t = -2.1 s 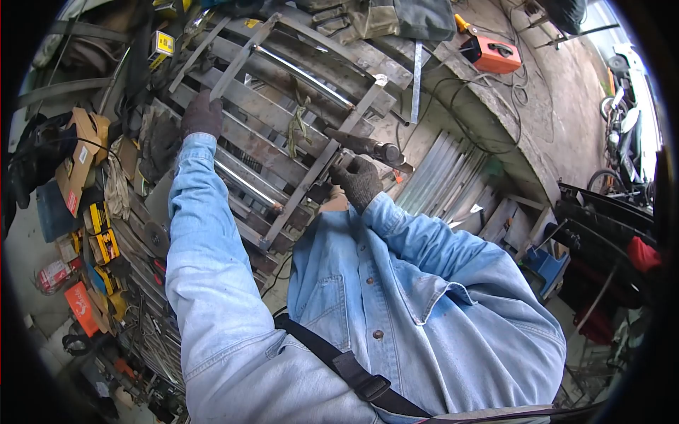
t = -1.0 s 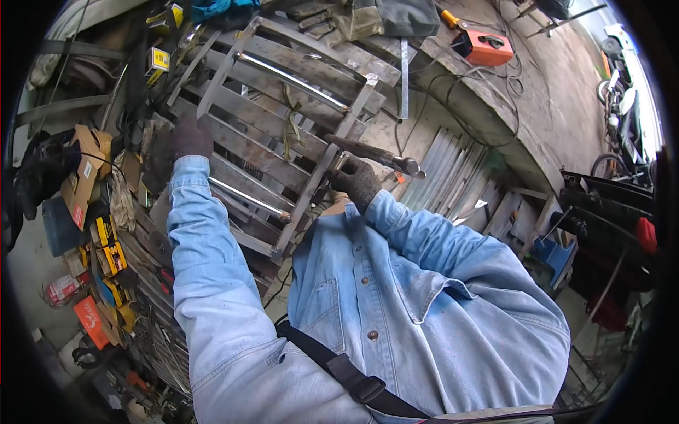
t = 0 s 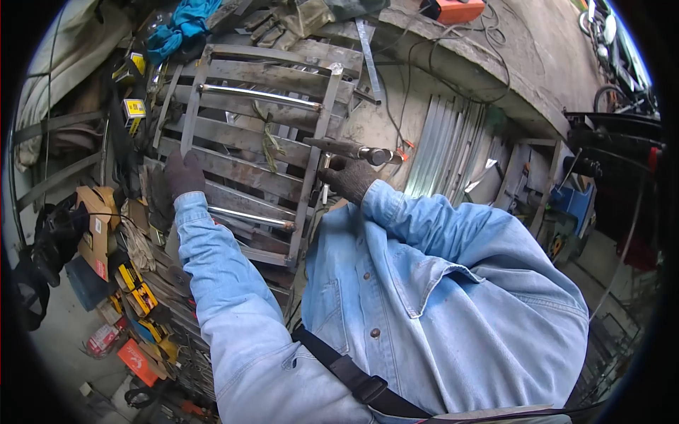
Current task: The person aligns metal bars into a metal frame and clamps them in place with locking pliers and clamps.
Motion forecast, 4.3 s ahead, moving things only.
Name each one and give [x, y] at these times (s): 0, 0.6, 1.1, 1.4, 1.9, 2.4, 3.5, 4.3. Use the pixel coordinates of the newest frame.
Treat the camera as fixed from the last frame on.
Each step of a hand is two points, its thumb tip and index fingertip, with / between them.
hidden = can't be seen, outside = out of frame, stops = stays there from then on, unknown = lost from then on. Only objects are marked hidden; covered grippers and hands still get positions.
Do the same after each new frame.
rectangular metal frame with shiny crossbars: [253, 154] [265, 148] [273, 150] [270, 148] [270, 147] [275, 147] stops
metal locking pliers: [355, 151] [342, 153] [354, 148] [370, 152] [380, 158] [363, 151] [374, 151] [373, 135]
left hand: [191, 152]/[180, 149] [207, 145]/[202, 146] [212, 147]/[207, 148] [203, 152]/[196, 150] [202, 154]/[189, 150] [211, 143]/[205, 143] [214, 135]/[205, 133] [216, 131]/[207, 131]
right hand: [325, 173]/[329, 175] [333, 173]/[329, 175] [340, 172]/[338, 174] [337, 171]/[339, 169] [340, 171]/[340, 172] [339, 177]/[337, 174] stops

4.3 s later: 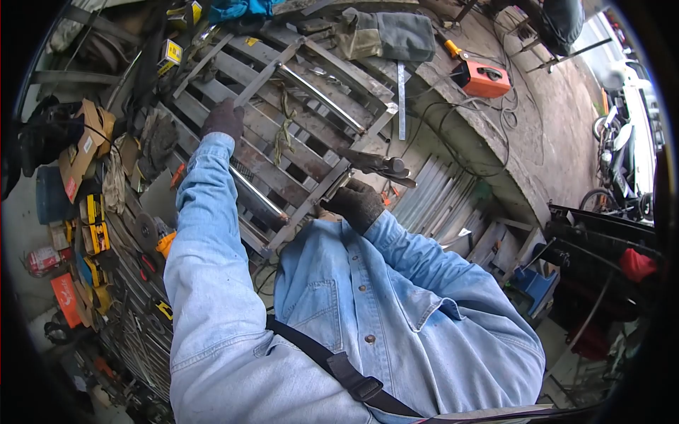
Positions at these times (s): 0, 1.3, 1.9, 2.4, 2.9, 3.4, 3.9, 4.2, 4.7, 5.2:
rectangular metal frame with shiny crossbars: [289, 143] [287, 139] [293, 136] [291, 142] [293, 138] [298, 133] [294, 140] [301, 141] [288, 135] [305, 142]
metal locking pliers: [378, 165] [383, 180] [391, 196] [389, 173] [398, 188] [395, 199] [377, 174] [400, 195] [403, 181] [412, 163]
left hand: [240, 107]/[231, 104] [232, 108]/[225, 105] [232, 125]/[219, 113] [238, 106]/[230, 104] [233, 115]/[224, 114] [222, 119]/[214, 105] [229, 114]/[223, 113] [227, 138]/[216, 114] [230, 100]/[220, 103] [252, 108]/[246, 105]
right hand: [335, 195]/[328, 187] [339, 186]/[332, 180] [335, 185]/[331, 181] [342, 193]/[335, 189] [344, 189]/[339, 186] [342, 193]/[336, 187] [343, 193]/[339, 185] [341, 193]/[338, 190] [347, 188]/[342, 184] [356, 184]/[354, 179]

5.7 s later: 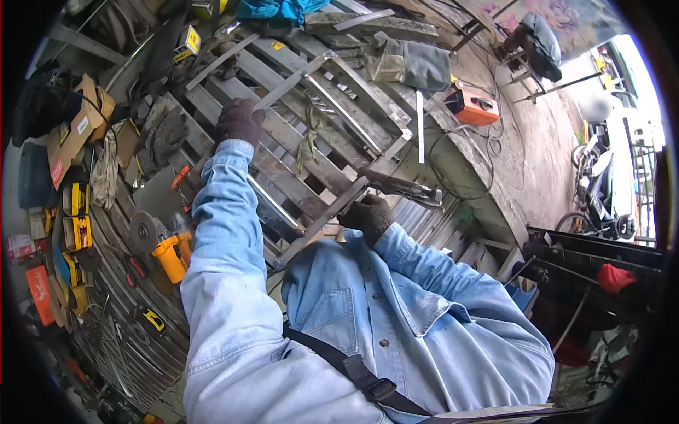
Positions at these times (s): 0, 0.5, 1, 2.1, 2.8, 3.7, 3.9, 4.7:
rectangular metal frame with shiny crossbars: [313, 159] [312, 155] [295, 161] [291, 150] [300, 144] [296, 147] [297, 143] [301, 133]
metal locking pliers: [403, 188] [414, 177] [380, 181] [385, 171] [399, 198] [381, 173] [384, 179] [397, 195]
left hand: [260, 112]/[251, 107] [267, 116]/[256, 113] [245, 120]/[236, 115] [244, 107]/[235, 100] [243, 101]/[231, 90] [248, 100]/[242, 91] [246, 95]/[237, 88] [240, 85]/[232, 72]
right hand: [354, 201]/[348, 202] [368, 200]/[363, 197] [341, 201]/[338, 205] [337, 190]/[336, 197] stops

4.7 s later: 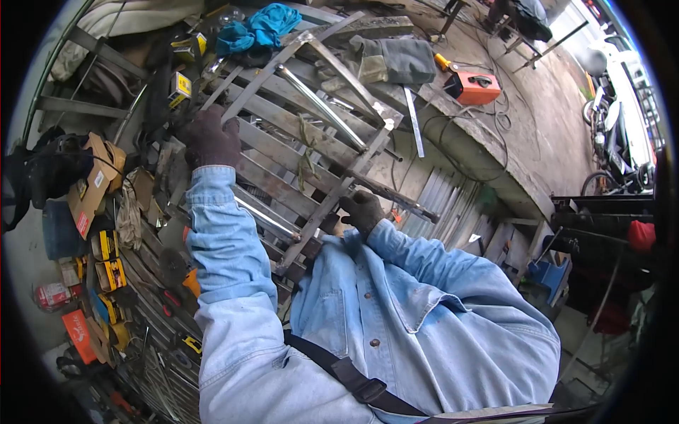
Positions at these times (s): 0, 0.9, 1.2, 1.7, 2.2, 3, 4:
rectangular metal frame with shiny crossbars: [295, 154] [274, 167] [279, 165] [312, 170] [312, 170] [293, 161] [280, 158]
metal locking pliers: [395, 196] [368, 173] stops
left hand: [229, 122]/[220, 112] [316, 187]/[304, 162] [333, 219]/[314, 185] [326, 268]/[324, 265] [347, 290]/[341, 285] [347, 205]/[329, 184] [374, 169]/[354, 159]
right hand: [340, 199]/[342, 204] [393, 244]/[391, 241] [388, 241]/[388, 238] [421, 222]/[420, 221] [422, 234]/[420, 234] [382, 199]/[376, 172] [377, 199]/[362, 167]

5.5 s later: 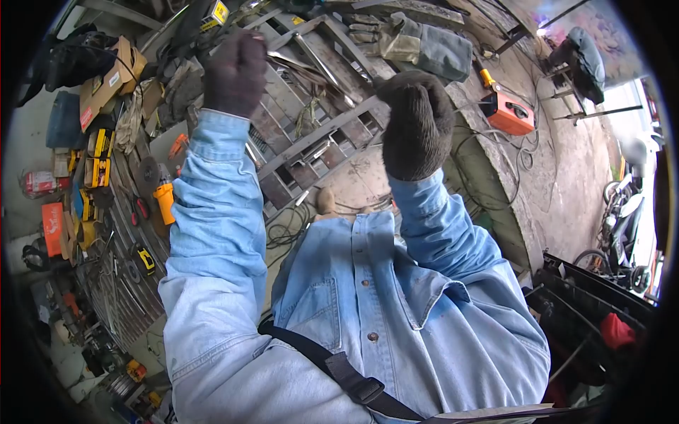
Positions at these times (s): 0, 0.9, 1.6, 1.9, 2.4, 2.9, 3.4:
metal locking pliers: [292, 69] [265, 98] stops
left hand: [255, 39]/[266, 43] [41, 260]/[43, 174] outside outside [279, 314]/[278, 305] [234, 304]/[236, 301] [151, 292]/[146, 284]
right hand: [409, 86]/[395, 87] [558, 196]/[575, 149] outside outside [268, 331]/[274, 325] [272, 301]/[272, 287] [193, 253]/[189, 246]

